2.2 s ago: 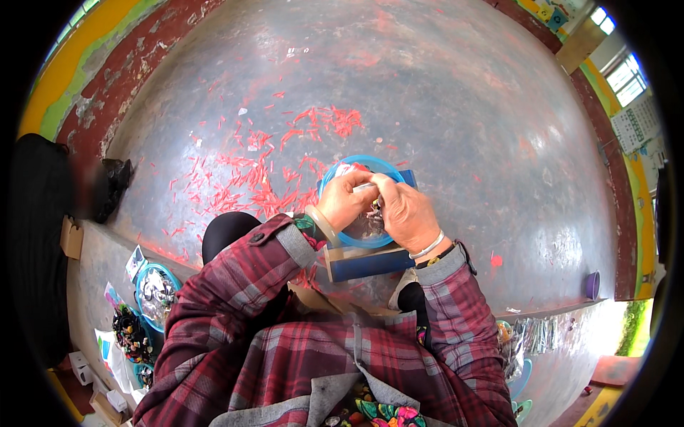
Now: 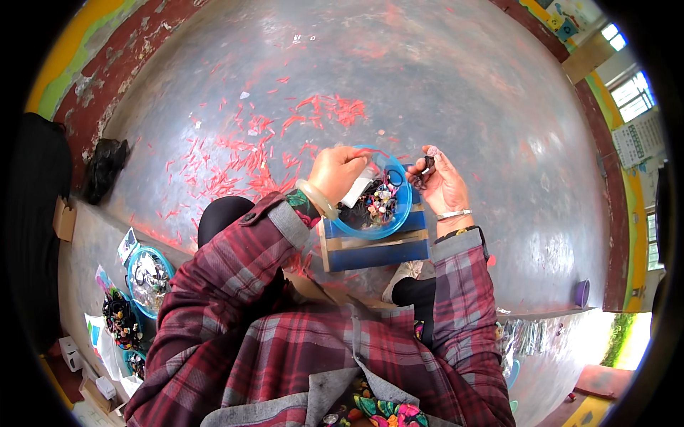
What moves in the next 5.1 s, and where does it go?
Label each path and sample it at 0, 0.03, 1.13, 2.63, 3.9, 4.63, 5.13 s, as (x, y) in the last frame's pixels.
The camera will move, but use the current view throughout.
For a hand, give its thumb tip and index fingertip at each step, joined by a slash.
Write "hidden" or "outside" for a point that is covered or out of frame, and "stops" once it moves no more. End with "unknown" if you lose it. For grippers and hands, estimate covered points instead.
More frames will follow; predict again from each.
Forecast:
small clear plastic bag: (367, 167) (367, 166) (380, 187) (380, 179) (382, 186) stops
black hair tie: (424, 171) (425, 172) (384, 193) (396, 178) (384, 191) (388, 188) (385, 184)
thin red peel-off strip: (364, 153) (365, 152) (383, 181) (373, 164) (379, 171) stops
left hand: (363, 159)/(367, 157) (363, 160)/(368, 158) (379, 187)/(380, 184) (378, 171)/(386, 177) (382, 178)/(390, 183) (379, 173)/(387, 179) (382, 182)/(390, 186)
right hand: (439, 156)/(426, 149) (439, 155)/(426, 149) (393, 197)/(389, 192) (411, 177)/(413, 155) (389, 189)/(390, 185) (404, 190)/(402, 182) (381, 200)/(383, 195)

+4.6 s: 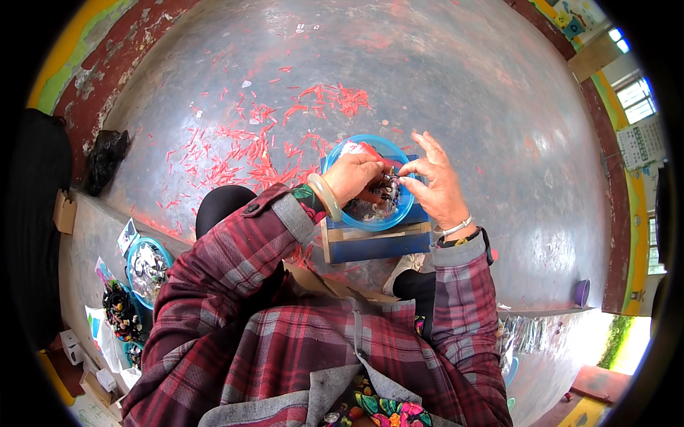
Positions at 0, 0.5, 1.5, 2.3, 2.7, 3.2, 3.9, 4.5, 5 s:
small clear plastic bag: (384, 175) (383, 177) (383, 176) (382, 167) (386, 163) (388, 161) (386, 167) (385, 173) (386, 178)
thin red peel-off strip: (378, 158) (379, 159) (381, 162) (379, 152) (387, 148) (388, 147) (385, 158) (384, 163) hidden
left hand: (381, 163)/(389, 169) (384, 172)/(392, 177) (380, 168)/(389, 172) (374, 153)/(386, 158) (380, 156)/(389, 159) (376, 154)/(386, 155) (382, 162)/(390, 163) (385, 177)/(388, 171) (383, 182)/(386, 179)
right hand: (407, 181)/(405, 173) (383, 191)/(385, 186) (390, 177)/(398, 174) (395, 169)/(394, 171) (406, 164)/(400, 165) (405, 163)/(398, 165) (399, 167)/(400, 161) (394, 175)/(394, 168) (391, 178)/(395, 177)

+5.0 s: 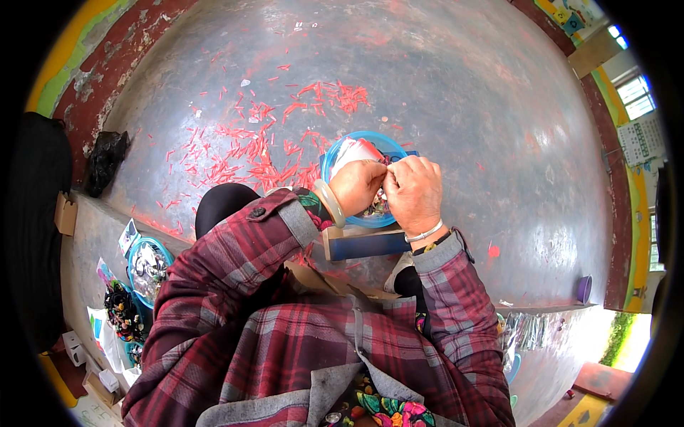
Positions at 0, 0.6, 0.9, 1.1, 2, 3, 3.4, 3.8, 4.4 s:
thin red peel-off strip: hidden hidden hidden (386, 163) (385, 163) (427, 159) (461, 171) (475, 177) hidden
left hand: (382, 178)/(386, 175) (383, 179)/(386, 177) (382, 179)/(387, 174) (382, 174)/(387, 168) (387, 179)/(390, 170) (375, 157)/(386, 159) (371, 155)/(382, 157) (373, 156)/(383, 160) (375, 160)/(384, 161)
right hand: (390, 174)/(394, 173) (391, 174)/(395, 173) (391, 174)/(394, 172) (396, 172)/(396, 168) (393, 172)/(397, 172) (443, 157)/(441, 156) (467, 169)/(469, 174) (480, 173)/(479, 167) (503, 161)/(490, 167)

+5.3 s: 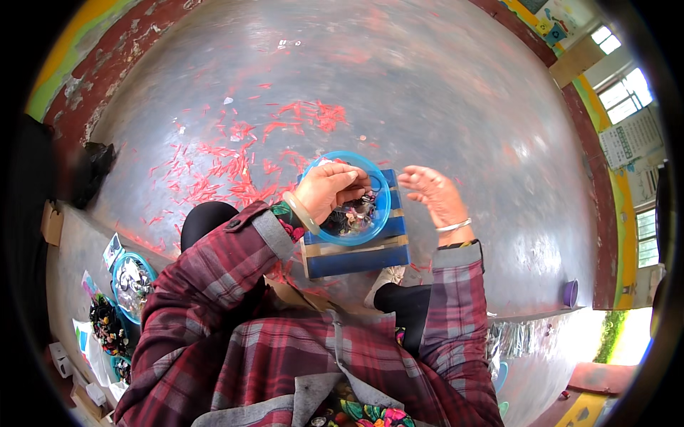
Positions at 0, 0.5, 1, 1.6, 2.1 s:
black hair tie: (361, 187) (369, 194) (370, 198) stops
right hand: (417, 175)/(410, 171) (381, 185)/(378, 186) (380, 186)/(378, 186) (382, 187)/(375, 181) (384, 191)/(376, 184)

